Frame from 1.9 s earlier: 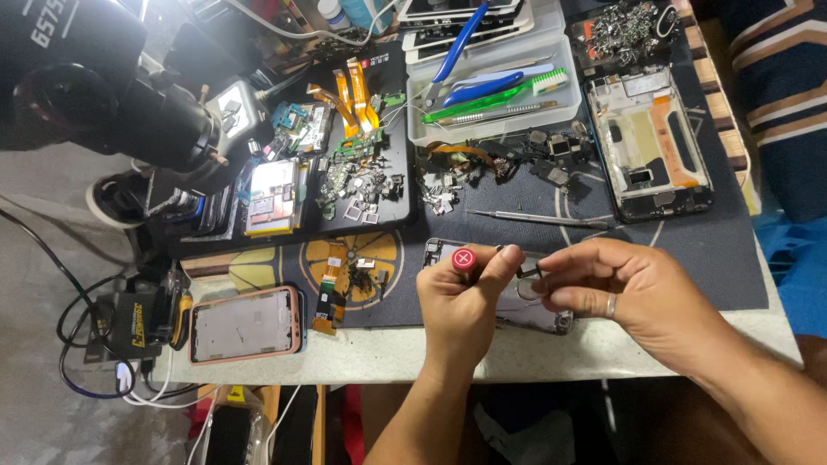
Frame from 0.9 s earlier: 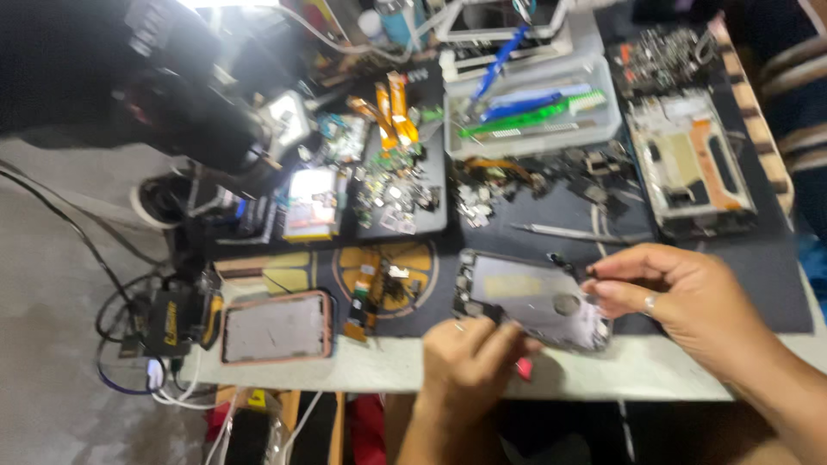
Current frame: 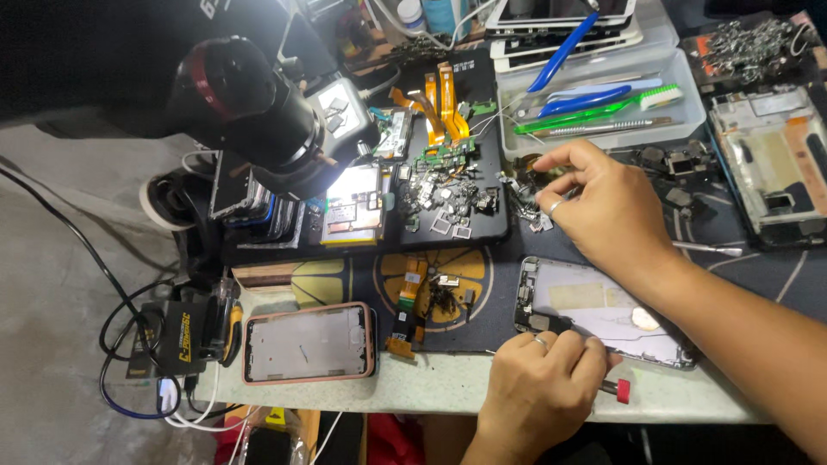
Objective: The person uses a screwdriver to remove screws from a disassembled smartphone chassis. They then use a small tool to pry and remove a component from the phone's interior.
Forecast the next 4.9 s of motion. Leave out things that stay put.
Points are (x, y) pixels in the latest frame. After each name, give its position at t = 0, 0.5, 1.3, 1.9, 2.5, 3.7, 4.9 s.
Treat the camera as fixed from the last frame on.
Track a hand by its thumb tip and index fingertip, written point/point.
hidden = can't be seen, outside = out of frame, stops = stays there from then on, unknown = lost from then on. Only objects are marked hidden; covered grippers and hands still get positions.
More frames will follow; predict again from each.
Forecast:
left hand: (615, 352)/(590, 359) (616, 354)/(591, 354) (601, 375)/(615, 348) (598, 375)/(614, 351) (593, 373)/(594, 355) (588, 373)/(610, 350) (598, 364)/(608, 352)
right hand: (540, 197)/(543, 167) (535, 204)/(537, 183) (686, 377)/(641, 355) (676, 374)/(660, 357) (539, 211)/(546, 202) (694, 338)/(673, 315) (691, 378)/(688, 347)

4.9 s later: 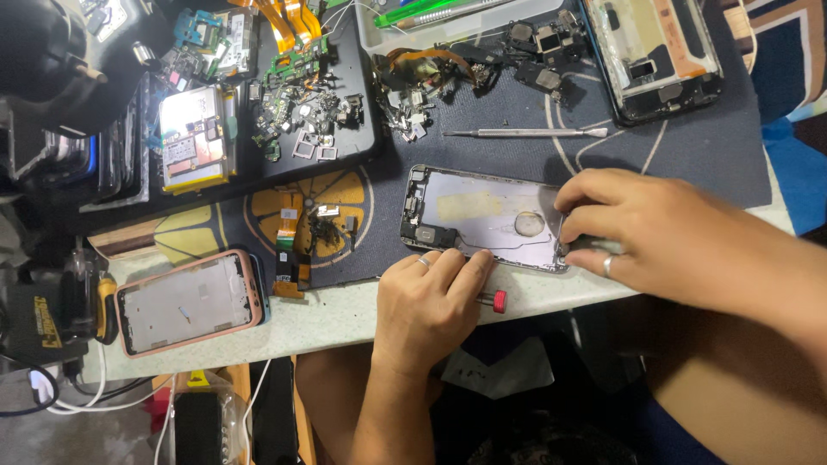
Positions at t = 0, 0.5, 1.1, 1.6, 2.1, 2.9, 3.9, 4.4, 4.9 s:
red-capped precision screwdriver: (487, 300) (487, 300) (486, 299) (487, 302) (488, 303) (487, 306) (451, 311) (342, 309) (438, 244)
silver smartphone chassis: (487, 218) (485, 219) (486, 219) (494, 222) (497, 223) (495, 226) (462, 228) (466, 230) (458, 225)
left hand: (479, 268)/(485, 255) (479, 266)/(483, 255) (485, 267)/(487, 254) (481, 272)/(490, 258) (481, 272)/(490, 261) (475, 282)/(488, 262) (465, 275)/(443, 267) (333, 336)/(339, 293) (433, 257)/(398, 244)
right hand: (569, 265)/(568, 236) (569, 273)/(566, 250) (565, 264)/(566, 246) (580, 223)/(574, 220) (585, 194)/(574, 197) (619, 203)/(608, 188) (531, 202)/(528, 179) (552, 284)/(547, 255) (538, 271)/(538, 244)

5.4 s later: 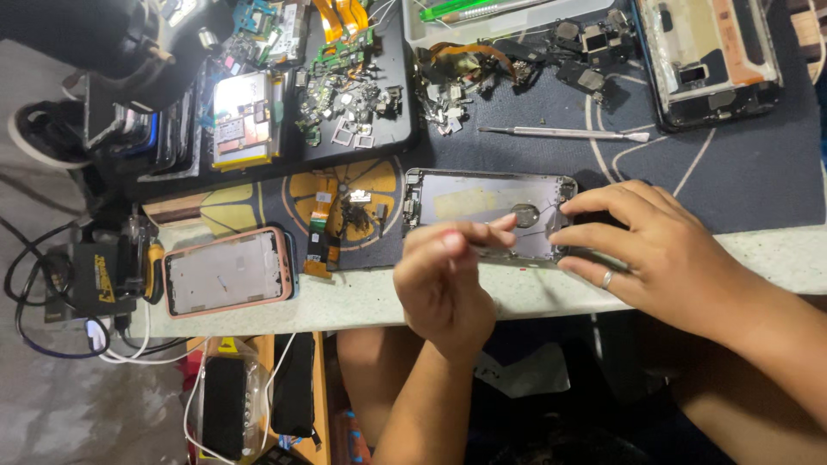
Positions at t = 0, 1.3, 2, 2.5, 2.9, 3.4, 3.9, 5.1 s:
red-capped precision screwdriver: (465, 244) (568, 272) (567, 247) (551, 247) (504, 249) (436, 239) (460, 234) (512, 252)
silver smartphone chassis: (491, 214) (487, 215) (490, 213) (491, 213) (493, 217) (492, 215) (501, 213) (530, 165)
left hand: (462, 253)/(449, 239) (582, 284)/(594, 275) (569, 264)/(594, 245) (569, 256)/(564, 235) (536, 246)/(476, 228) (425, 224)/(369, 208) (450, 224)/(394, 204) (519, 248)/(461, 217)
right hand: (568, 271)/(559, 241) (584, 276)/(560, 242) (574, 272)/(563, 239) (571, 274)/(564, 241) (567, 275)/(561, 240) (577, 279)/(556, 254) (579, 269)/(586, 197) (632, 187)/(626, 105)

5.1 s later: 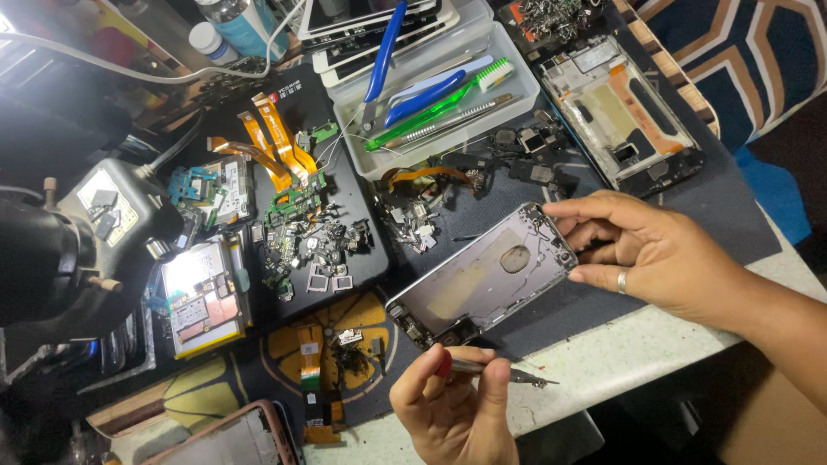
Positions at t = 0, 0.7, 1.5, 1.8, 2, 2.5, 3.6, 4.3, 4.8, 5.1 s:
red-capped precision screwdriver: (498, 372) (494, 368) (493, 369) (493, 370) (493, 371) (493, 371) (494, 372) (506, 378) (458, 433) (479, 383)
silver smartphone chassis: (482, 278) (482, 279) (480, 278) (480, 280) (479, 281) (480, 283) (482, 286) (488, 282) (519, 296) (558, 335)
left hand: (501, 364)/(435, 350) (505, 362)/(444, 345) (506, 360)/(446, 347) (509, 360)/(449, 344) (508, 361)/(449, 345) (509, 362)/(449, 345) (510, 364)/(452, 347) (532, 377)/(469, 360) (453, 435)/(434, 428) (445, 408)/(432, 408)
right hand: (579, 279)/(547, 211) (576, 280)/(548, 214) (576, 286)/(544, 211) (577, 289)/(542, 208) (574, 289)/(542, 205) (575, 286)/(546, 204) (575, 293)/(537, 232) (581, 286)/(547, 212) (579, 243)/(565, 216) (586, 244)/(563, 229)

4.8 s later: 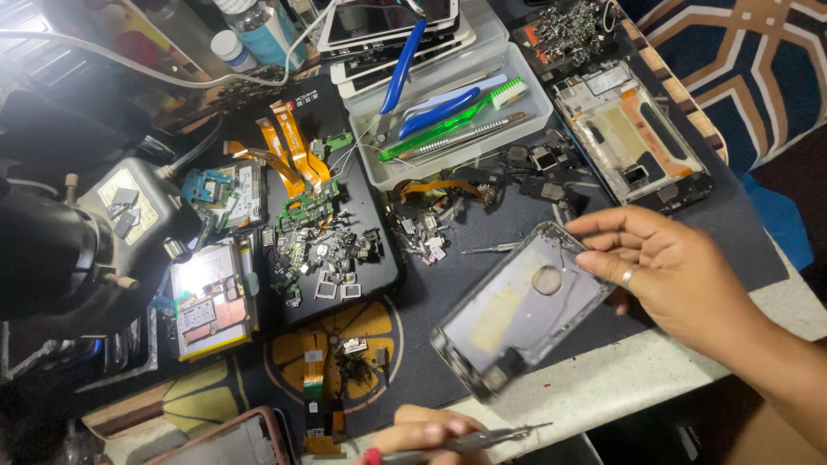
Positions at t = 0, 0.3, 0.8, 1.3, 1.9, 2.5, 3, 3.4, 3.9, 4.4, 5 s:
red-capped precision screwdriver: (457, 444) (479, 396) (533, 354) (539, 363) (557, 377) (564, 408) (557, 406) (573, 398) (554, 347) (575, 334) (574, 335)
silver smartphone chassis: (522, 310) (560, 351) (585, 362) (589, 362) (602, 373) (606, 377) (614, 381) (609, 386) (606, 386) (623, 386) (620, 386)
left hand: (453, 446)/(433, 439) (444, 419)/(432, 419) (530, 400)/(508, 433) (535, 416)/(520, 450) (550, 436)/(550, 420) (572, 463)/(545, 461) outside/(546, 421) (587, 457)/outside (553, 382)/(559, 391) (587, 380)/(587, 399) (592, 388)/(584, 406)
right hand: (584, 261)/(570, 234) (590, 262)/(568, 246) (600, 268)/(579, 265) (598, 281)/(584, 276) (580, 281)/(572, 245) (583, 284)/(570, 266) (583, 283)/(569, 271) (584, 293)/(567, 270) (570, 298)/(550, 279) stops

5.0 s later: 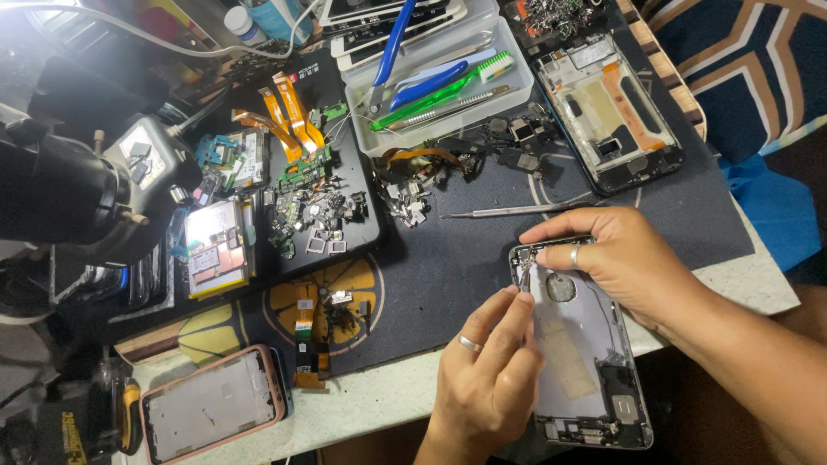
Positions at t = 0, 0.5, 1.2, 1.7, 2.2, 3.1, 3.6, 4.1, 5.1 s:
red-capped precision screwdriver: (523, 287) (528, 286) (548, 344) (540, 350) (542, 348) (552, 347) (548, 347) (544, 345) (546, 338)
silver smartphone chassis: (579, 342) (580, 342) (604, 355) stops
left hand: (537, 336)/(524, 349) (537, 341)/(526, 351) (564, 373)/(579, 393) (560, 385)/(579, 398) (566, 378)/(579, 390) (573, 389)/(594, 405) (573, 406)/(562, 365) (569, 417)/(558, 371) (557, 384)/(575, 405)
right hand: (542, 258)/(525, 243) (542, 258)/(525, 243) (542, 272)/(521, 260) stops

